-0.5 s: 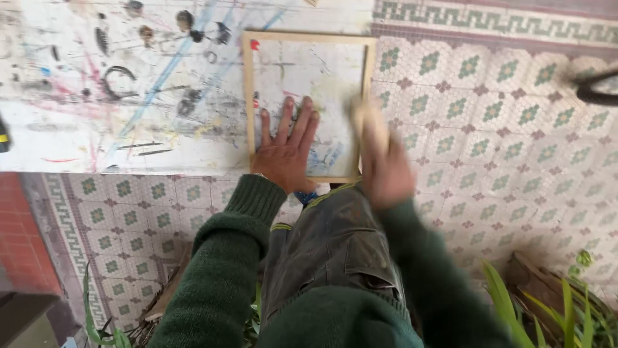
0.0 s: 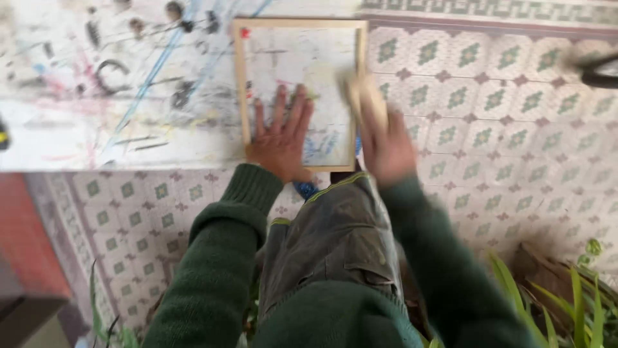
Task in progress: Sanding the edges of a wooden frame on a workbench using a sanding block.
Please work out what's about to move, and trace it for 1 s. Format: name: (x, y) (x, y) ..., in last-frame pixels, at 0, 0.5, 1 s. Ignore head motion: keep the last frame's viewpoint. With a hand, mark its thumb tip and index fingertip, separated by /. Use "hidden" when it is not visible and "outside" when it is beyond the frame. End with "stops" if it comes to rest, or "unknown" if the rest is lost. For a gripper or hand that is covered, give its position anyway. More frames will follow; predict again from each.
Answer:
wooden sanding block: (368, 108) (374, 137) (366, 173)
right hand: (367, 130)/(372, 104) (366, 152)/(374, 128) (370, 159)/(377, 135)

